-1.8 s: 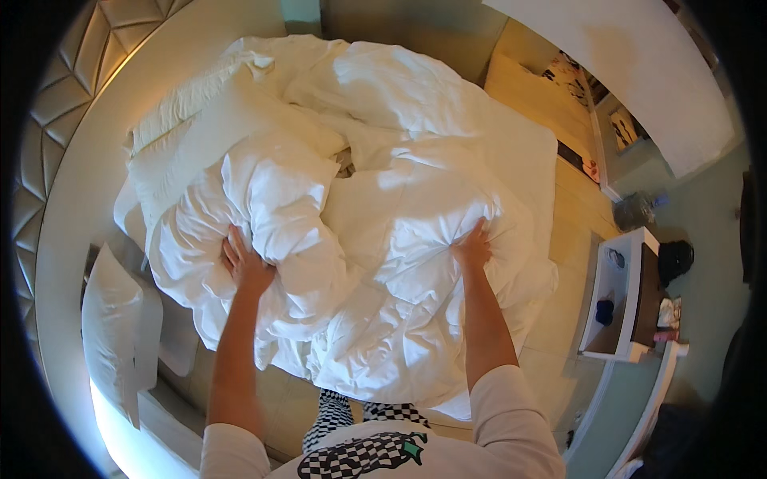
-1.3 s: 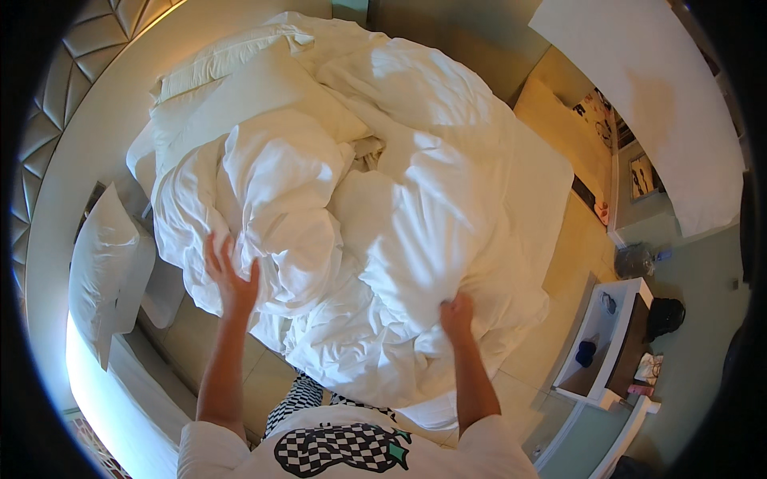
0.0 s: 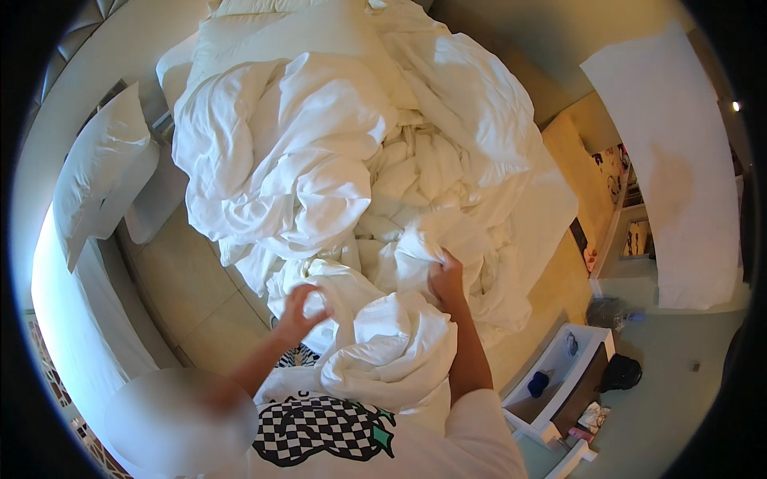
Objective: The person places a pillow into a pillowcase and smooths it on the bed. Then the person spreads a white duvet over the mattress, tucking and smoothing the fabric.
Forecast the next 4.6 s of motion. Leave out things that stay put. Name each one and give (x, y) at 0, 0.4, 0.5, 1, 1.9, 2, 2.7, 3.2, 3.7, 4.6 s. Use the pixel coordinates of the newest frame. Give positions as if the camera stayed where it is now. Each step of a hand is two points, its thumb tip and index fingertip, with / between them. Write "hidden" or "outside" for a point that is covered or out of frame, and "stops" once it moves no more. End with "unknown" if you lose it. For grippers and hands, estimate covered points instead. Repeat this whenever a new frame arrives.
white quilted duvet: (389, 311) (421, 359) (431, 378) (430, 430) (428, 389) (431, 393) (427, 379) (503, 401) (569, 417) hidden
left hand: (334, 323)/(319, 293) (349, 341)/(348, 330) (348, 335)/(346, 328) (386, 422)/(390, 412) (429, 475)/(441, 467) outside/(453, 474) (324, 349)/(302, 332) (533, 394)/(541, 385) (620, 440)/(627, 426) unknown
right hand: (436, 264)/(435, 250) (521, 417)/(533, 411) (528, 441)/(540, 436) outside (488, 405)/(474, 403) (481, 403)/(467, 400) (512, 394)/(498, 389) (549, 407)/(536, 397) (582, 413)/(570, 396) unknown

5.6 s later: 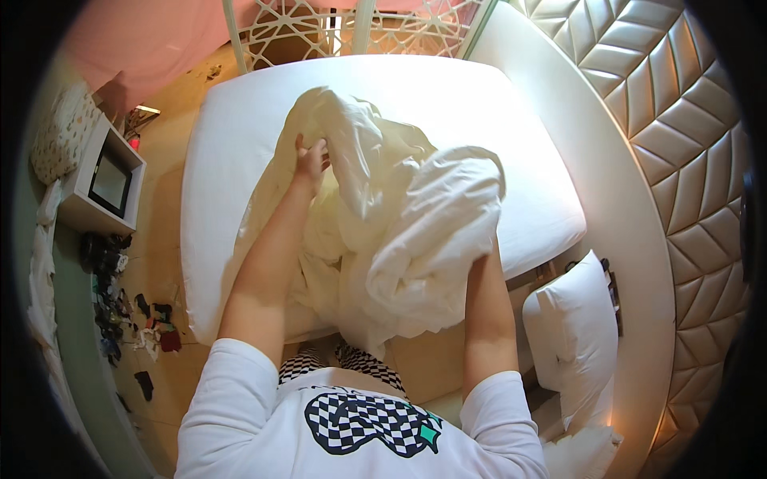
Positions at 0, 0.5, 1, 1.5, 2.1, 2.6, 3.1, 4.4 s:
white quilted duvet: (372, 222) (354, 232) (363, 212) (321, 200) (337, 218) (359, 211) (418, 165) (375, 206)
left hand: (318, 140)/(313, 135) (327, 320)/(309, 313) (297, 250)/(290, 243) (211, 200)/(190, 191) (338, 309)/(311, 293) (334, 295)/(326, 283) (192, 173)/(189, 157) (428, 248)/(430, 235)
right hand: (488, 186)/(470, 181) (403, 288)/(431, 262) (528, 215)/(524, 208) (542, 208)/(551, 211) (397, 281)/(408, 260) (462, 227)/(466, 227) (565, 175)/(568, 182) (558, 184)/(558, 184)

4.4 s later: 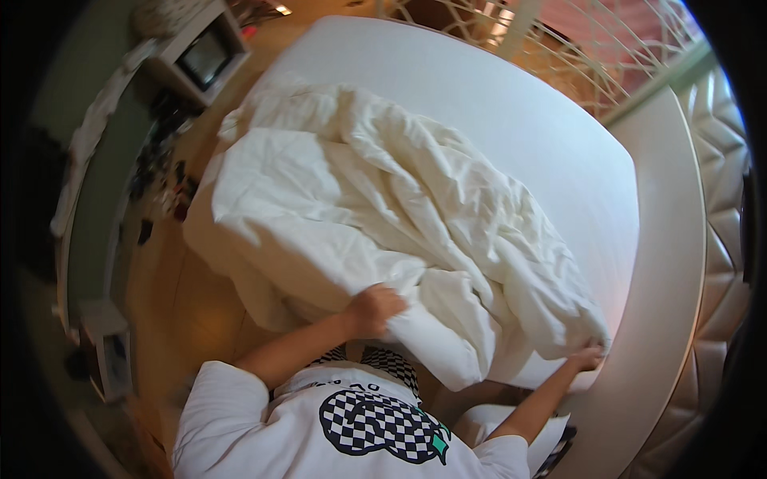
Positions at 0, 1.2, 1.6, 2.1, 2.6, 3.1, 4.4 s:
white quilted duvet: (389, 234) (307, 222) (245, 218) (266, 207) (230, 190) (227, 180) (278, 157)
left hand: (390, 320)/(402, 309) (263, 298)/(270, 296) (166, 273)/(173, 253) (181, 253)/(183, 244) (201, 271)/(202, 248) (202, 217)/(215, 227) (212, 172)/(219, 170)
right hand: (595, 341)/(596, 340) (483, 234)/(494, 225) (290, 268)/(283, 251) (306, 274)/(297, 261) (208, 240)/(220, 224) (186, 263)/(185, 253) (191, 234)/(201, 228)

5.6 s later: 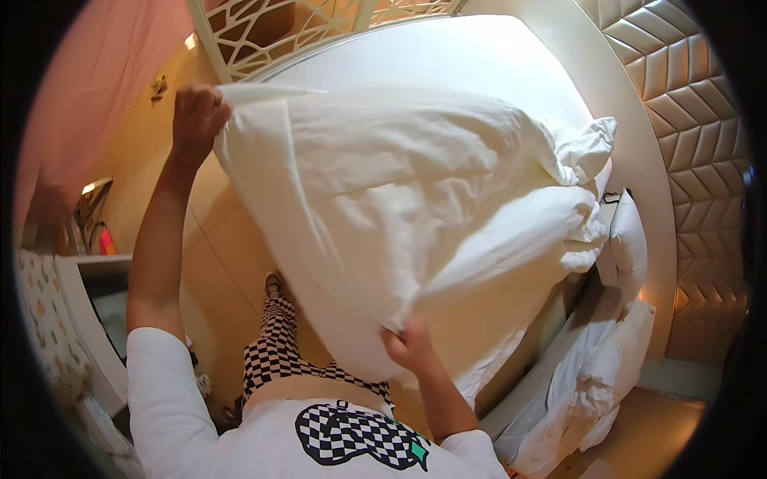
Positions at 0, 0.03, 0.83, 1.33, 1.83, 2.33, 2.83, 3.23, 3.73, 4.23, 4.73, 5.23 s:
white quilted duvet: (413, 216) (406, 209) (400, 194) (428, 142) (445, 117) (459, 133) (437, 113) (424, 46) (435, 34) (471, 75) (481, 102) (505, 98)
left hand: (225, 109)/(222, 107) (222, 114)/(220, 111) (253, 162)/(244, 156) (279, 158)/(282, 149) (289, 135)/(287, 149) (308, 149)/(309, 175) (308, 71)/(305, 74) (245, 36)/(248, 34) (334, 49)/(327, 70) (427, 65)/(418, 82) (382, 19)/(379, 21) (397, 21)/(390, 26)
right hand: (389, 329)/(383, 320) (373, 319)/(368, 309) (347, 276)/(357, 268) (285, 125)/(307, 114) (283, 158)/(297, 144) (260, 145)/(290, 128) (265, 173)/(278, 169) (295, 55)/(306, 65) (305, 35)/(314, 29) (291, 17)/(289, 17) (285, 85)/(290, 96) (405, 50)/(411, 58)

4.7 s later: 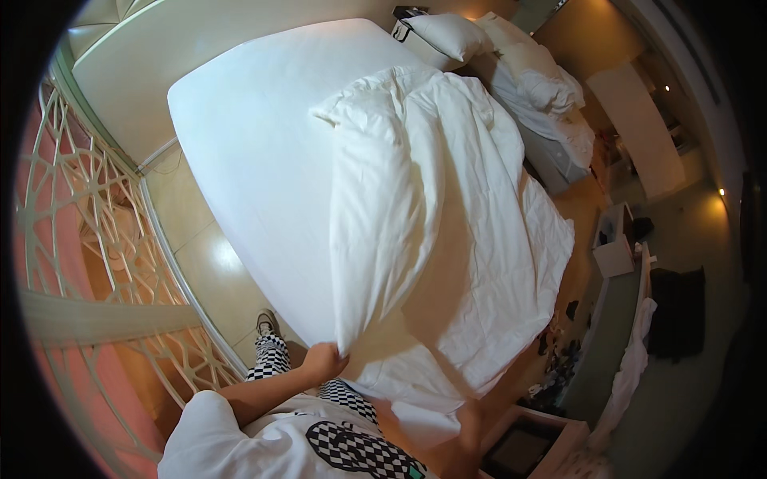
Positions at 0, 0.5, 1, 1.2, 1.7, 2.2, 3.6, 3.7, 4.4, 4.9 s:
white quilted duvet: (437, 234) (427, 201) (415, 178) (412, 164) (357, 140) (349, 138) (277, 127) (275, 123) (265, 112) (247, 82)
left hand: (352, 357)/(344, 356) (326, 333)/(323, 337) (331, 191)/(347, 201) (320, 166)/(323, 172) (247, 219)/(252, 215) (247, 165)/(251, 182) (184, 135)/(174, 136) (185, 131)/(176, 132) (177, 123)/(179, 115) (179, 88)/(177, 86)
right hand: (463, 404)/(464, 397) (358, 312)/(359, 302) (353, 335)/(343, 328) (371, 331)/(362, 322) (278, 206)/(289, 198) (262, 211)/(261, 204) (232, 137)/(235, 138) (243, 126)/(247, 125) (265, 104)/(269, 109) (266, 51)/(267, 49)

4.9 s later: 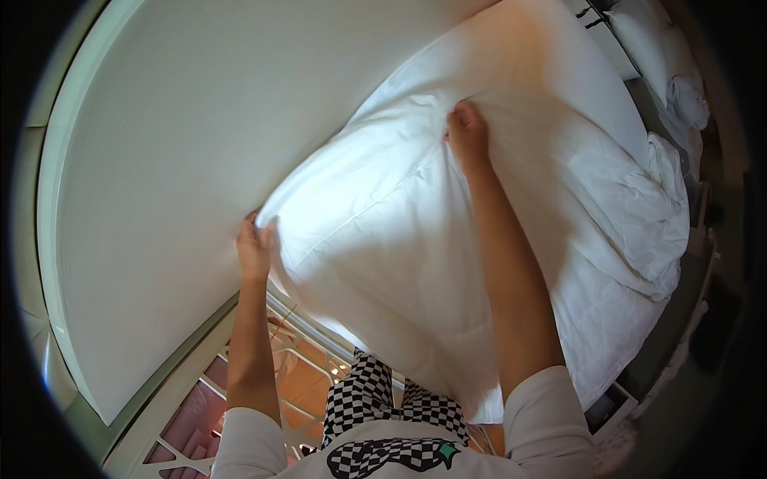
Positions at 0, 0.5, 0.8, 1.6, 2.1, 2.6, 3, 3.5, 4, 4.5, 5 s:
white quilted duvet: (467, 245) (495, 253) (519, 274) (558, 345) (569, 368) (588, 353) (551, 305) (523, 265) (494, 248) (520, 272) (594, 255)
left hand: (271, 229)/(259, 220) (291, 276)/(309, 275) (295, 288)/(292, 291) (472, 408)/(487, 397) (481, 405)/(488, 400) (472, 425)/(487, 419) (373, 318)/(332, 307) (358, 315)/(355, 315) (340, 306)/(334, 308) (380, 371)/(379, 375) (641, 12)/outside
right hand: (453, 121)/(450, 112) (410, 317)/(419, 294) (434, 311)/(439, 296) (484, 394)/(480, 390) (498, 416)/(496, 413) (508, 407)/(516, 398) (433, 417)/(436, 405) (442, 357)/(449, 345) (402, 273)/(412, 260) (471, 326)/(476, 327) (699, 161)/(699, 159)

